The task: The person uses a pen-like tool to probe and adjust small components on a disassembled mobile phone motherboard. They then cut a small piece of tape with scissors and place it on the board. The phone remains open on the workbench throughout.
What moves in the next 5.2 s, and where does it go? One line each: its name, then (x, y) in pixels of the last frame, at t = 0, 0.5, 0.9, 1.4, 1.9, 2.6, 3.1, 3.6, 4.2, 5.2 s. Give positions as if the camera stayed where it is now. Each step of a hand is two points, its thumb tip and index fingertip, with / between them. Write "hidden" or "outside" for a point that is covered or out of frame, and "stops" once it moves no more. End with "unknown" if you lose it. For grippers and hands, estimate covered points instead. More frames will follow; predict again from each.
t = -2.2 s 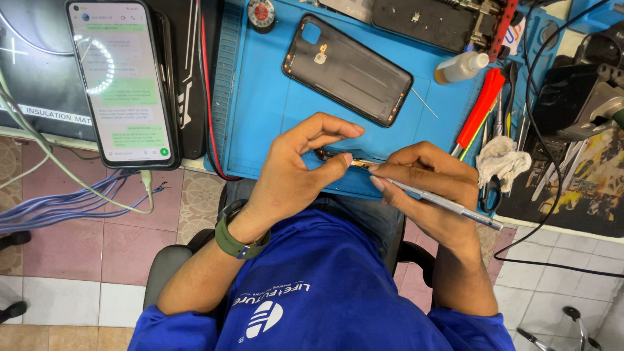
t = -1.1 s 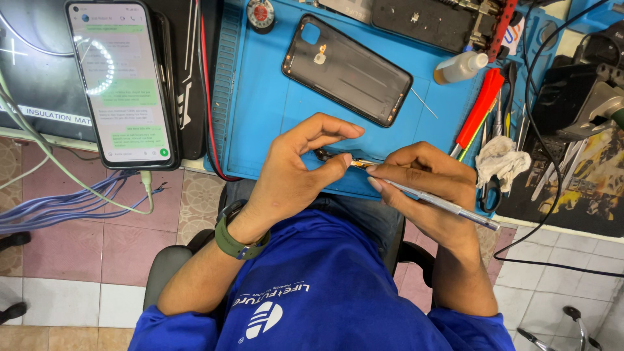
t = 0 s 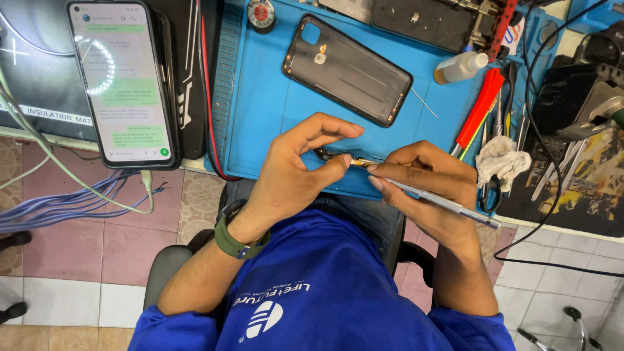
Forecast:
silver pen-like precision knife: (429, 196) (429, 196) (429, 196) (431, 195) (431, 195) (432, 194) (431, 194) (476, 195) (462, 201) (457, 202)
right hand: (374, 181)/(374, 165) (374, 181)/(375, 165) (375, 181)/(375, 165) (375, 178)/(376, 164) (376, 178)/(377, 164) (376, 179)/(376, 163) (375, 178)/(376, 163) (410, 172)/(414, 165) (400, 178)/(404, 172) (398, 178)/(401, 172)

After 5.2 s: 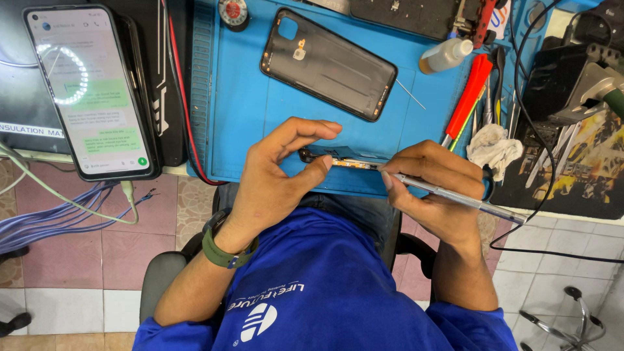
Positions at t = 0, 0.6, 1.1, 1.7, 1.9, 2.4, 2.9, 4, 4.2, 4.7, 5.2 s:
left hand: (328, 161)/(332, 135) (327, 163)/(331, 135) (336, 158)/(344, 139) (350, 160)/(357, 142) (353, 161)/(360, 139) (357, 165)/(364, 136) stops

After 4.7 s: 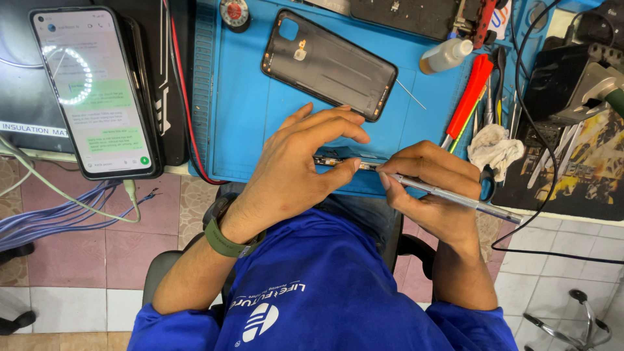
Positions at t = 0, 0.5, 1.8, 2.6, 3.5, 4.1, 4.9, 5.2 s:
left hand: (357, 165)/(364, 139) (358, 164)/(364, 138) (360, 164)/(366, 141) (355, 162)/(360, 139) (357, 165)/(363, 140) (354, 166)/(361, 140) (357, 170)/(357, 161) (355, 169)/(353, 162)

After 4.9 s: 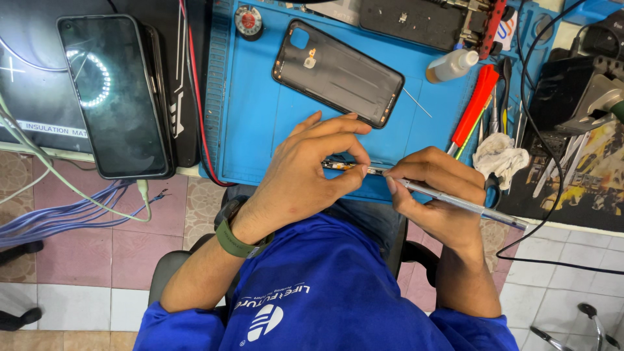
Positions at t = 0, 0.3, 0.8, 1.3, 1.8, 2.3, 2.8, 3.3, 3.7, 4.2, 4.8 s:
opened smartphone with exposed battery: (371, 170) (370, 170) (369, 170) (367, 168) (365, 166) (364, 175) (369, 178) (378, 147) (387, 151) (379, 150) (373, 163)
silver pen-like precision knife: (449, 199) (449, 200) (450, 200) (451, 199) (452, 203) (445, 225) (487, 242) (518, 213) (486, 201) (436, 179) (418, 198)
left hand: (363, 173)/(363, 165) (361, 173)/(360, 165) (359, 171)/(360, 165) (358, 152)/(359, 148) (306, 142)/(310, 129) (321, 188)/(320, 160) (314, 175)/(318, 164) (311, 134)/(315, 115) (328, 137)/(330, 118) (333, 147)/(339, 130) (320, 158)/(323, 122)
right hand: (390, 176)/(393, 171) (389, 178)/(392, 172) (388, 177)/(393, 172) (390, 177)/(394, 170) (393, 180)/(395, 174) (384, 197)/(388, 190) (423, 208)/(426, 201) (487, 178)/(484, 170) (428, 185)/(460, 154) (402, 166)/(408, 146) (403, 179)/(399, 167)

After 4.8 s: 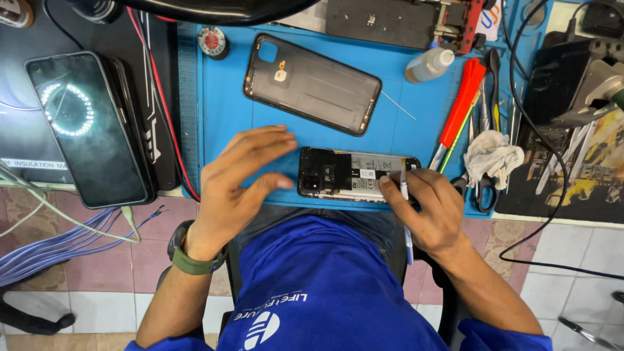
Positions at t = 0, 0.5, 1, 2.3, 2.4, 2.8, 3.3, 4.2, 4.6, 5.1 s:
opened smartphone with exposed battery: (358, 175) (364, 176) (368, 177) (362, 176) (362, 176) (364, 176) (364, 171) (467, 145) (475, 156) (519, 129)
silver pen-like precision knife: (406, 210) (405, 213) (407, 210) (406, 212) (406, 213) (412, 209) (415, 206) (548, 212) (558, 228) (601, 226)
black phone back cover: (312, 84) (312, 84) (312, 84) (312, 84) (312, 84) (312, 84) (312, 84) (320, 89) (317, 81) (337, 81)
left hand: (294, 180)/(293, 144) (362, 180)/(350, 145) (345, 176)/(382, 155) (339, 169)/(358, 155) (343, 164)/(370, 152) (339, 172)/(360, 157) (341, 159)/(354, 151) (318, 98)/(328, 83) (303, 112)/(302, 110) (299, 98)/(300, 102)
right hand: (390, 189)/(383, 179) (390, 199)/(384, 179) (392, 195)/(386, 177) (387, 198)/(382, 180) (386, 198)/(381, 179) (390, 189)/(384, 175) (390, 188)/(385, 172) (491, 170)/(508, 160) (512, 181)/(530, 177) (552, 192)/(556, 176)

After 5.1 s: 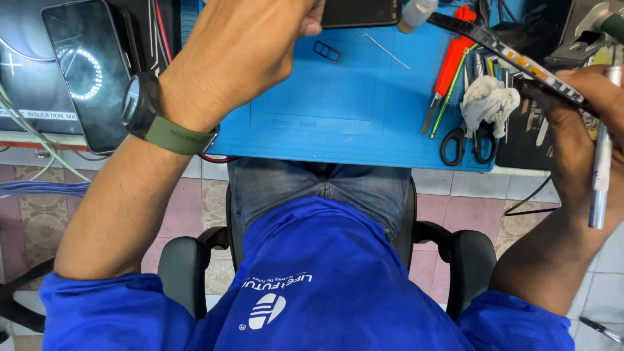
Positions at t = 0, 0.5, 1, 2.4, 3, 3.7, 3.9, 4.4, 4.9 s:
opened smartphone with exposed battery: (515, 59) (482, 49) (413, 99) (383, 114) (364, 115) stops
silver pen-like precision knife: (605, 141) (565, 120) (483, 141) (443, 151) (422, 148) (415, 153) (416, 159) (414, 179) (411, 184)
black phone back cover: (336, 8) (329, 2) (323, 23) stops
left hand: (301, 20)/(302, 22) (285, 12)/(296, 7) (304, 35)/(309, 30) (237, 18)/(263, 71) (314, 138)/(310, 101) (309, 137)/(315, 131) (308, 137)/(315, 132) (303, 140)/(311, 128) (246, 77)/(297, 47)
right hand: (553, 118)/(555, 99) (508, 92)/(517, 74) (445, 113)/(451, 99) (419, 127)/(416, 113) (398, 119)/(393, 113) (393, 137)/(392, 123) (399, 144)/(392, 127) (400, 144)/(387, 124) (402, 148)/(384, 127)

